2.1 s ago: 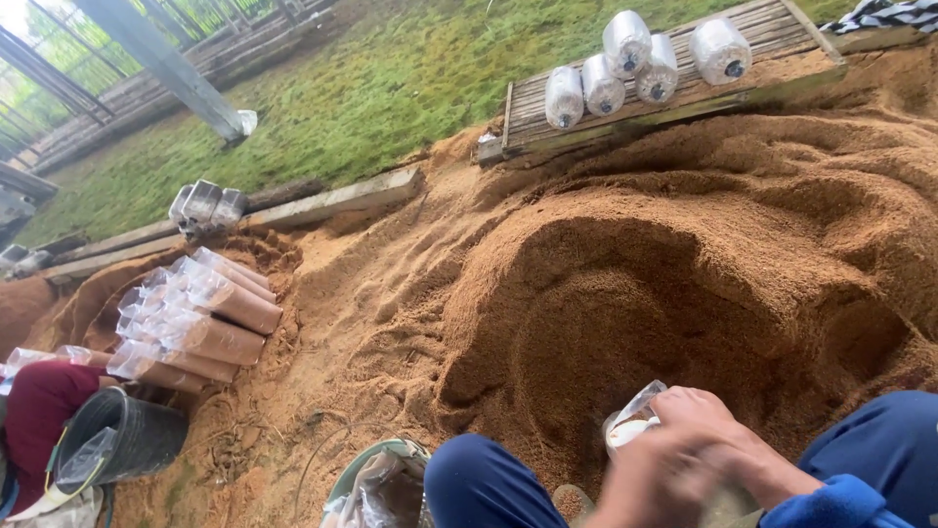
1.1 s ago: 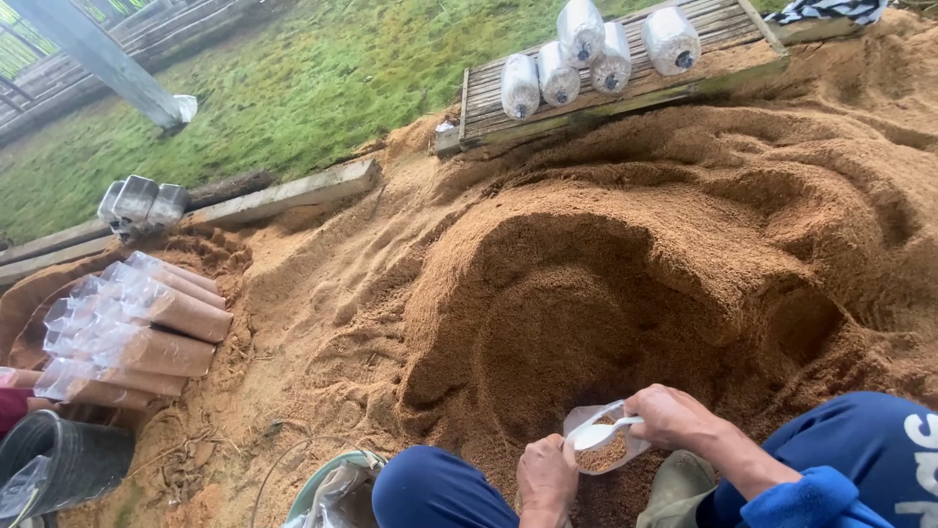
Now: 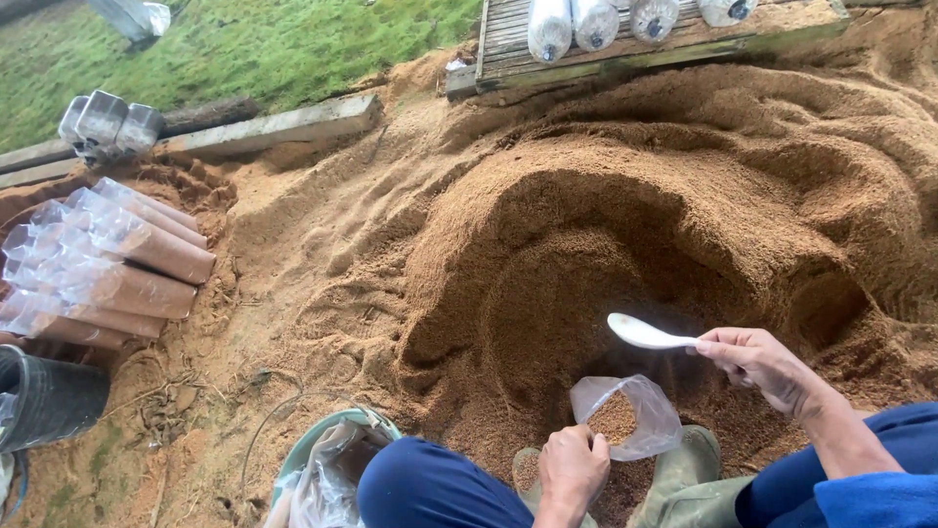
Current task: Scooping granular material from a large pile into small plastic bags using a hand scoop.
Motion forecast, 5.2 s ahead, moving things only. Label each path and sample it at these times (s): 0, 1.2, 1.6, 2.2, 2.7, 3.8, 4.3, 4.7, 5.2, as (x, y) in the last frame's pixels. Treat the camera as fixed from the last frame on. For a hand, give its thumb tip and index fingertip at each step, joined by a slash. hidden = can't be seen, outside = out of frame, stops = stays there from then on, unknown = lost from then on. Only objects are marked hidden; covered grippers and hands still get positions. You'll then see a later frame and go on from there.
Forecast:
white plastic spoon: (652, 336) (633, 338) (660, 331) (674, 379) (667, 370) (627, 403) (623, 401) (621, 404) (617, 413)
clear plastic bag of sawdust: (624, 418) (627, 394) (626, 391) (631, 406) (635, 397) (619, 416) (616, 417) (617, 417) (618, 430)
left hand: (595, 438)/(594, 453) (591, 407)/(594, 417) (577, 391)/(585, 405) (582, 381)/(590, 395) (594, 390)/(597, 404) (589, 425)/(575, 427) (585, 437)/(580, 438) (602, 434)/(581, 444) (587, 445)/(585, 450)
right hand: (704, 348)/(698, 356) (654, 350)/(645, 357) (688, 347)/(678, 354) (711, 394)/(696, 398) (702, 393)/(686, 391) (645, 411)/(656, 430) (643, 413)/(652, 428) (640, 419)/(653, 434) (639, 424)/(649, 438)

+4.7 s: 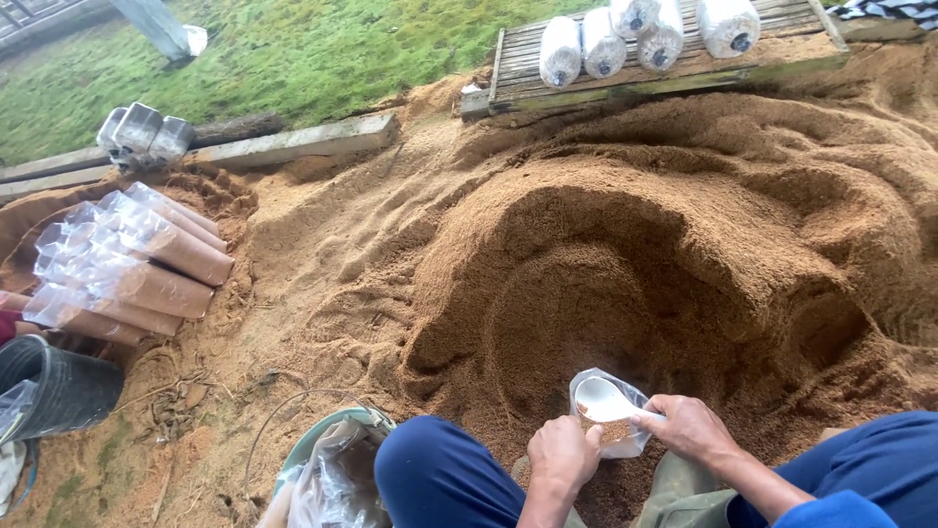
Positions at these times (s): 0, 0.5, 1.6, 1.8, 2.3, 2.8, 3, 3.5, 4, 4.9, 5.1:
white plastic spoon: (614, 405) (610, 413) (618, 404) (617, 413) (624, 417) (629, 409) (634, 397) (640, 386) (625, 354) (635, 339) (653, 358)
clear plastic bag of sawdust: (610, 418) (610, 431) (608, 431) (606, 430) (610, 432) (612, 425) (608, 427) (613, 431) (624, 431) (613, 405) (611, 411)
left hand: (595, 434)/(573, 444) (580, 445)/(577, 450) (582, 452)/(581, 456) (578, 448)/(578, 456) (586, 452)/(574, 459) (576, 441)/(576, 451) (579, 439)/(576, 450) (584, 444)/(582, 452) (591, 448)/(589, 456) (583, 417)/(584, 433) (584, 416)/(585, 435)
right hand: (633, 420)/(644, 435) (631, 425)/(641, 439) (642, 412)/(647, 418) (647, 426)/(656, 428) (654, 428)/(663, 434) (667, 418)/(679, 429) (677, 411)/(681, 423) (664, 396)/(663, 412) (637, 362)/(634, 368) (661, 353)/(652, 355) (683, 375)/(671, 375)

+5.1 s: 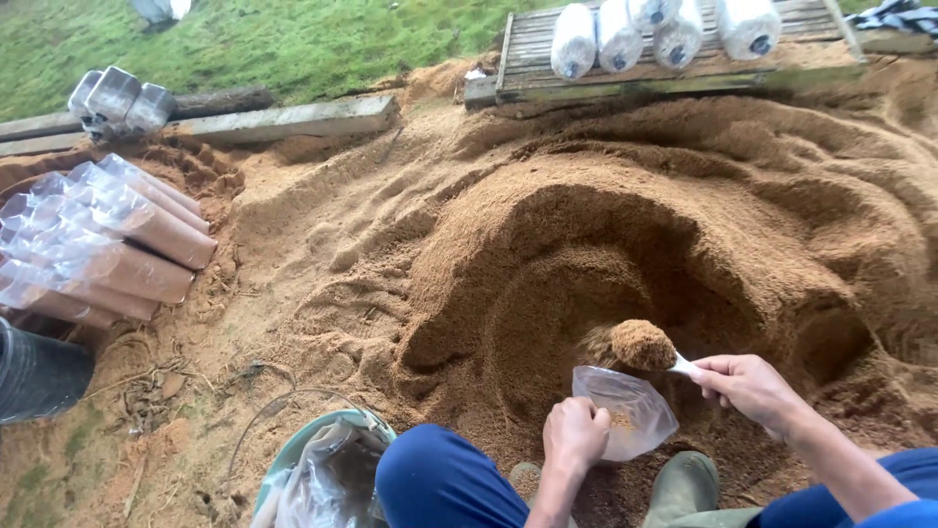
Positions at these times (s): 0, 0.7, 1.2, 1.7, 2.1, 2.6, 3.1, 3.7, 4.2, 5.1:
white plastic spoon: (667, 358) (648, 413) (669, 389) (657, 420) (627, 383) (616, 353) (657, 364) (636, 421) (699, 364) (662, 361)
clear plastic bag of sawdust: (624, 412) (628, 426) (617, 452) (609, 443) (615, 435) (619, 430) (625, 422) (620, 428) (627, 425) (626, 416)
left hand: (596, 416)/(597, 436) (593, 438)/(593, 452) (575, 444)/(576, 460) (578, 459)/(577, 477) (588, 455)/(583, 462) (592, 448)/(592, 456) (590, 435)/(597, 453) (589, 441)/(593, 451) (591, 436)/(598, 459) (596, 432)/(603, 451)
right hand: (699, 377)/(685, 376) (690, 428)/(688, 430) (706, 419)/(693, 420) (683, 435)/(677, 439) (639, 395)/(639, 394) (628, 362)/(623, 365) (679, 380)/(667, 382) (679, 442)/(672, 429) (721, 388)/(712, 392) (667, 365)/(665, 365)

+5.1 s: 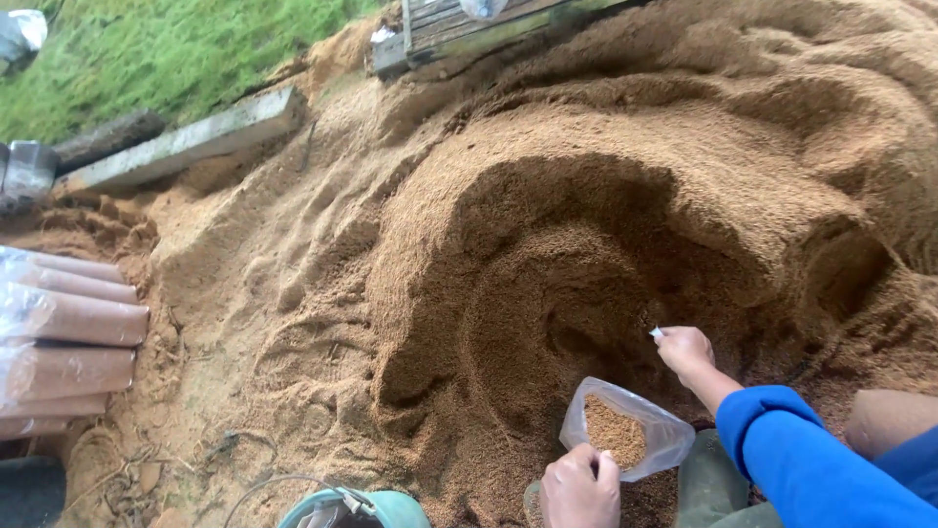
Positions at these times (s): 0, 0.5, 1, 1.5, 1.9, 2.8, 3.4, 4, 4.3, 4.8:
white plastic spoon: (655, 333) (653, 330) (666, 356) (626, 446) (633, 394) (639, 365) (612, 333) (651, 354) (648, 411) (612, 441)
clear plastic bag of sawdust: (624, 431) (620, 433) (612, 451) (612, 449) (611, 451) (606, 433) (603, 430) (607, 441) (615, 458) (604, 456)
left hand: (594, 458)/(606, 480) (590, 454)/(595, 482) (579, 470)/(587, 478) (584, 470)/(587, 478) (573, 474)/(580, 480) (580, 460)/(586, 477) (582, 453)/(590, 472) (577, 466)/(586, 478) (581, 474)/(593, 493) (580, 485)/(585, 480)
right hand: (662, 338)/(659, 336) (672, 346)/(665, 340) (701, 380)/(688, 364) (679, 453)/(662, 435) (693, 427)/(684, 420) (660, 378)/(654, 378) (626, 344)/(622, 337) (691, 378)/(677, 364) (693, 440)/(676, 414) (651, 439)/(656, 444)

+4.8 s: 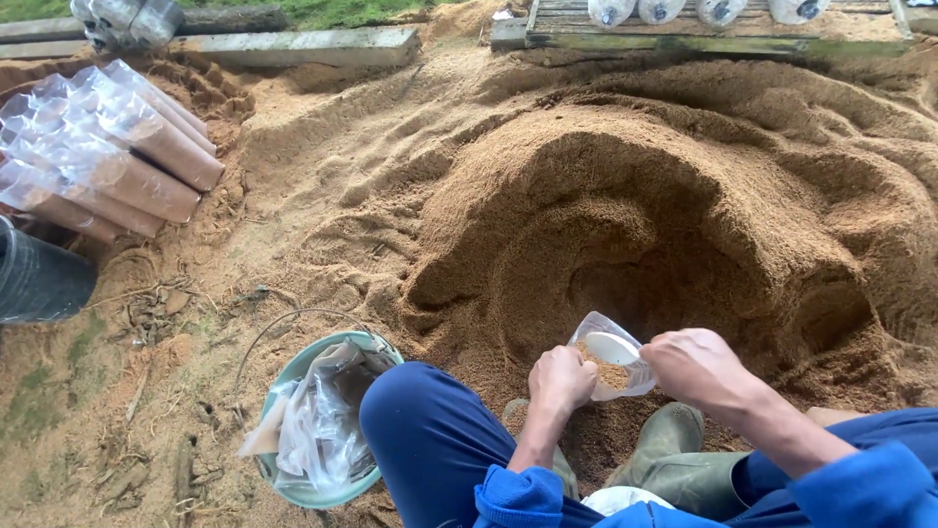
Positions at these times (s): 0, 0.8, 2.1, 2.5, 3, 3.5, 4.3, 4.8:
white plastic spoon: (620, 351) (611, 369) (623, 377) (618, 372) (612, 382) (614, 383) (617, 386) (624, 391)
clear plastic bag of sawdust: (610, 361) (610, 349) (618, 392) (621, 378) (643, 387) (641, 376) (620, 402) (624, 401)
left hand: (585, 376)/(586, 380) (586, 363)/(586, 375) (622, 402)/(601, 416) (602, 373)/(590, 388) (604, 376)/(586, 388) (601, 365)/(586, 381) (587, 378)/(579, 392) (584, 380)/(578, 393)
right hand: (655, 351)/(655, 362) (622, 380)/(626, 383) (650, 388)/(650, 401) (638, 399)/(639, 403) (615, 391)/(617, 405) (607, 389)/(608, 397) (653, 403)/(636, 400) (648, 398)/(641, 406)

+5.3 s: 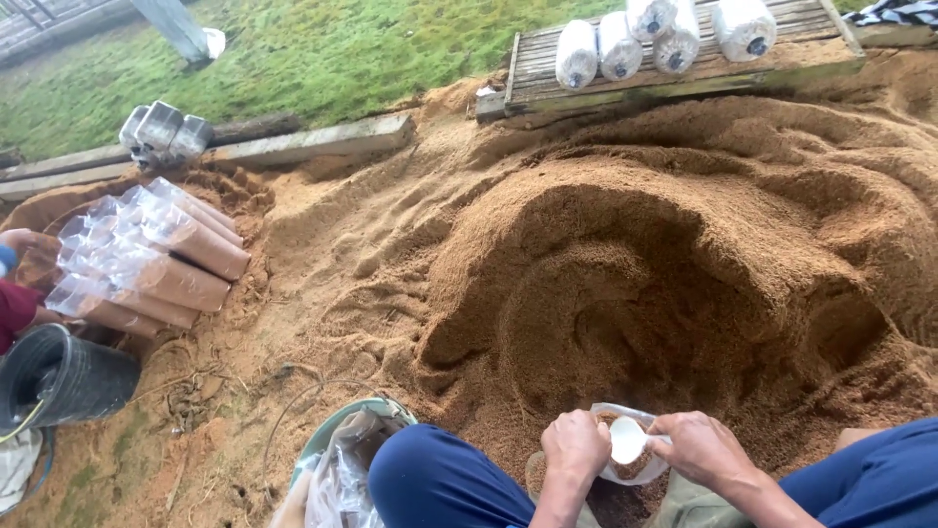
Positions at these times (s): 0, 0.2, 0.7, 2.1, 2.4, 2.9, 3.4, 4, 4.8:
white plastic spoon: (636, 440) (642, 434) (646, 438) (721, 331) (690, 379) (667, 395) (649, 375) (611, 347) (651, 363)
left hand: (587, 429)/(585, 440) (589, 429)/(587, 442) (590, 443)/(574, 453) (600, 432)/(587, 439) (594, 437)/(588, 449) (590, 433)/(585, 443) (589, 445)/(595, 451) (603, 444)/(603, 453) (581, 440)/(583, 452)
right hand: (654, 441)/(651, 440) (659, 437)/(660, 441) (667, 436)/(667, 442) (804, 351)/(785, 324) (747, 394)/(730, 389) (700, 393)/(695, 400) (670, 381)/(666, 388) (617, 350)/(614, 353) (682, 378)/(666, 379)

